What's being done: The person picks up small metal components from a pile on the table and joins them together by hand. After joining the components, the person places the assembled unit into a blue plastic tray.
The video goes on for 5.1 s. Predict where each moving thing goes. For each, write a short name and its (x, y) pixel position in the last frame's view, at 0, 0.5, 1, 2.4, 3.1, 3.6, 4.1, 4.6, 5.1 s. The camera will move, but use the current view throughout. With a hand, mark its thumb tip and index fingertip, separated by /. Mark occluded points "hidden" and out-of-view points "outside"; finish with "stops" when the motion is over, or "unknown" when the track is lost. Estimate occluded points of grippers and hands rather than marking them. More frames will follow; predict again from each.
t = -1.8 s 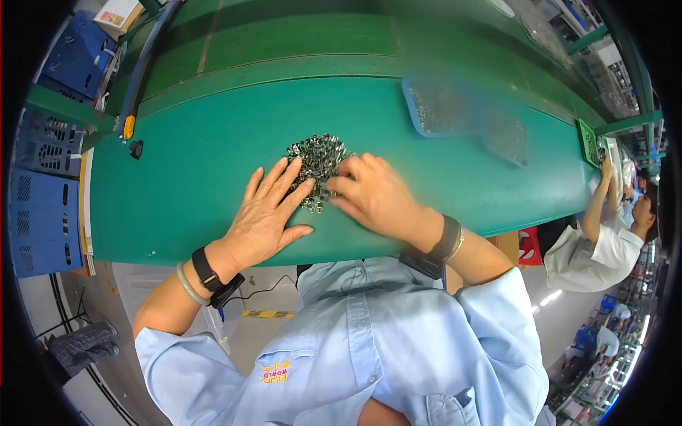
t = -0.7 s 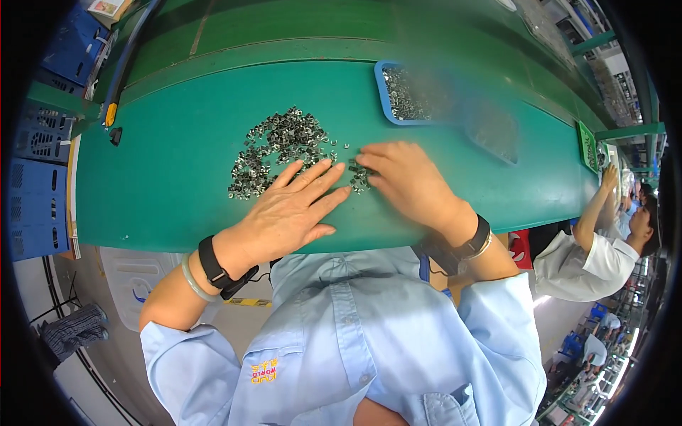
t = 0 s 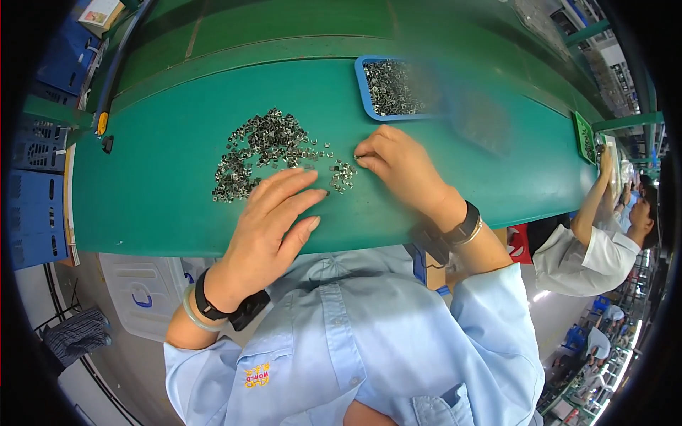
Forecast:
small metal component: (356, 158) (343, 189) (334, 190) (333, 198) (339, 196) (343, 196) (343, 205) (346, 206) (349, 203)
left hand: (314, 223)/(320, 192) (338, 192)/(345, 188) (326, 192)/(334, 189) (323, 196)/(331, 199) (327, 188)/(335, 197) (327, 189)/(337, 196) (327, 199)/(338, 204) (331, 196)/(338, 208) (337, 187)/(347, 203)
right hand: (365, 163)/(363, 153) (350, 194)/(349, 182) (339, 196)/(337, 184) (339, 208)/(342, 196) (347, 199)/(350, 192) (349, 202)/(353, 194) (347, 213)/(353, 204) (348, 210)/(353, 204) (351, 207)/(358, 200)

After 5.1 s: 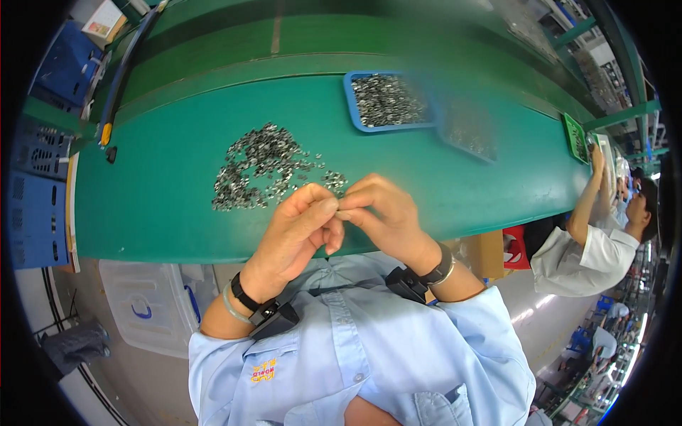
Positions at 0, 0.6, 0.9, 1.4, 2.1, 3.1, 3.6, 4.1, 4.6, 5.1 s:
small metal component: (338, 209) (359, 160) hidden hidden hidden hidden hidden hidden hidden hidden
small metal component: hidden hidden (344, 176) (339, 182) (334, 193) (334, 202) (342, 201) (339, 205) (339, 207) hidden
left hand: (325, 193)/(336, 209) (290, 199)/(300, 198) (304, 201)/(313, 203) (334, 183)/(343, 190) (323, 188)/(331, 195) (325, 197)/(333, 201) (324, 195)/(334, 204) (326, 196)/(331, 208) (323, 194)/(330, 209) (287, 190)/(299, 187)
right hand: (340, 213)/(346, 206) (369, 159)/(368, 145) (353, 183)/(353, 172) (348, 189)/(344, 177) (342, 199)/(340, 188) (339, 208)/(342, 199) (344, 206)/(348, 197) (340, 210)/(344, 201) (340, 212)/(344, 204) (377, 114)/(377, 105)

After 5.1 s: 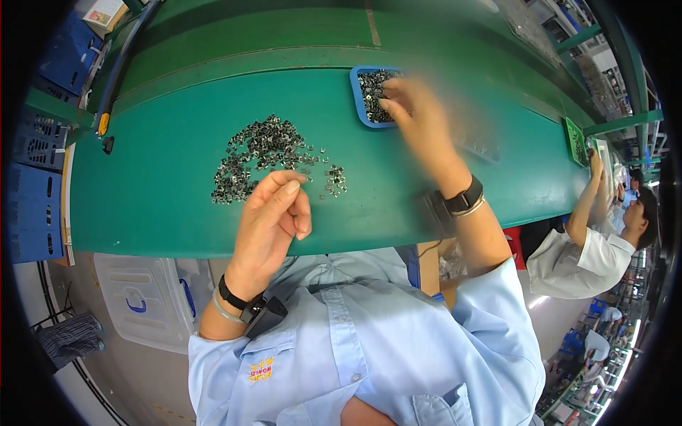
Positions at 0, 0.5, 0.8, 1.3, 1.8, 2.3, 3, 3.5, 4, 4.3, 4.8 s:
small metal component: hidden (349, 167) (345, 186) (345, 182) (341, 181) (359, 115) hidden hidden hidden hidden hidden
small metal component: hidden hidden hidden hidden hidden (354, 170) (354, 170) (354, 170) (353, 172) (345, 194) (344, 198)
left hand: (294, 183)/(305, 180) (305, 187)/(314, 186) (334, 185)/(339, 184) (339, 183)/(338, 179) (334, 181)/(333, 178) (313, 182)/(313, 176) (320, 197)/(323, 191) (316, 198)/(319, 191) (312, 194)/(316, 188) (333, 191)/(338, 193) (333, 191)/(341, 195)
right hand: (386, 109)/(386, 100) (354, 174)/(351, 161) (352, 190)/(348, 175) (352, 188)/(341, 153) (349, 187)/(344, 155) (365, 124)/(362, 113) (362, 101)/(355, 94) (398, 103)/(401, 91) (359, 180)/(363, 170) (354, 199)/(354, 186) (349, 206)/(353, 193)

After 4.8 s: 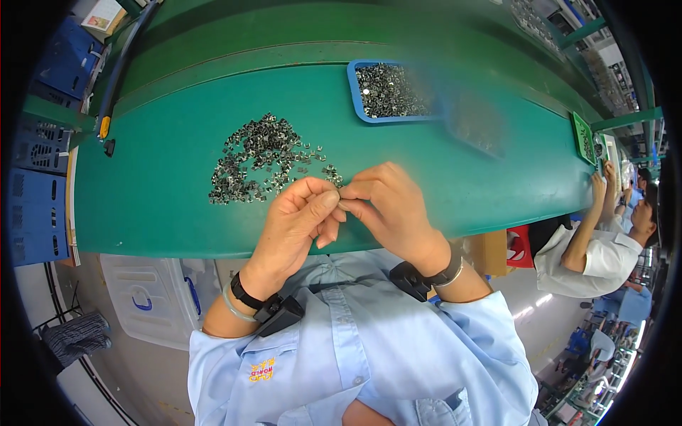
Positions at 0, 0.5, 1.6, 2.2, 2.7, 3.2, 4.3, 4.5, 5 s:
small metal component: (339, 198) (336, 203) (336, 212) (342, 203) hidden hidden hidden hidden hidden
left hand: (327, 191)/(336, 195) (327, 194)/(331, 201) (323, 201)/(332, 205) (327, 190)/(338, 200) (280, 183)/(291, 183) (302, 191)/(312, 191) (328, 190)/(337, 199) stops
right hand: (346, 205)/(348, 193) (342, 212)/(345, 200) (342, 214)/(344, 205) (345, 207)/(349, 199) (383, 105)/(385, 98) (354, 193)/(354, 184) (347, 202)/(349, 191) stops

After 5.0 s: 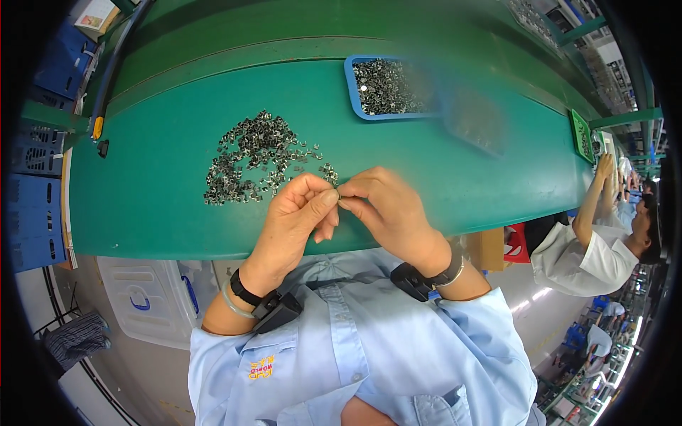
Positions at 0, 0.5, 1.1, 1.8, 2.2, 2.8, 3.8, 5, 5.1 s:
small metal component: (339, 197) (337, 204) (340, 208) (340, 206) (348, 163) hidden hidden hidden hidden
left hand: (328, 190)/(333, 198) (321, 194)/(332, 202) (327, 197)/(334, 204) (329, 196)/(335, 204) (311, 183)/(322, 190) (289, 185)/(300, 188) (335, 181)/(340, 181) (320, 182)/(331, 192) (319, 182)/(329, 190)
right hand: (345, 201)/(347, 193) (341, 211)/(345, 200) (344, 211)/(346, 204) (346, 210)/(348, 202) (356, 168)/(359, 156) (345, 181)/(346, 171) (353, 183)/(355, 172) (339, 195)/(340, 184) (339, 194)/(341, 183)

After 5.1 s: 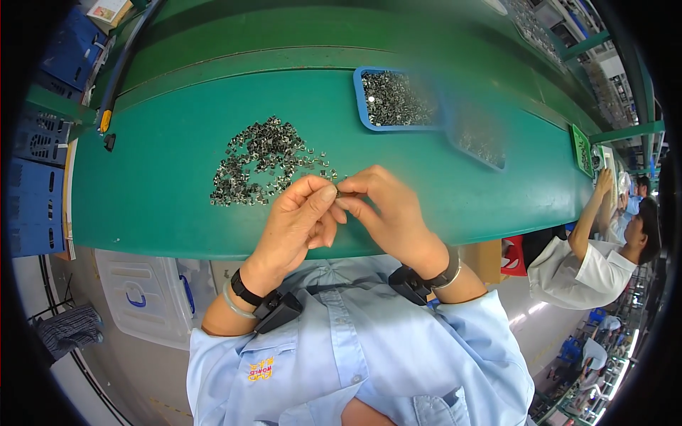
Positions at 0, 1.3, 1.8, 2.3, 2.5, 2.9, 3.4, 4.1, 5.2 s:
small metal component: (338, 194) (340, 198) (339, 202) (339, 208) (341, 208) (376, 145) hidden hidden hidden
small metal component: hidden (345, 177) (345, 177) (345, 177) (345, 177) (345, 177) (345, 177) (346, 199) (343, 205)
left hand: (325, 187)/(334, 196) (330, 191)/(335, 201) (323, 196)/(333, 205) (325, 201)/(332, 207) (328, 198)/(334, 207) (301, 189)/(319, 196) (294, 190)/(309, 196) (335, 198)/(344, 206) (333, 198)/(338, 207)
right hand: (344, 201)/(346, 189) (344, 203)/(347, 195) (342, 212)/(347, 199) (344, 214)/(347, 207) (345, 212)/(347, 205) (381, 151)/(386, 142) (355, 182)/(358, 171) (351, 204)/(352, 193) (346, 213)/(350, 204)

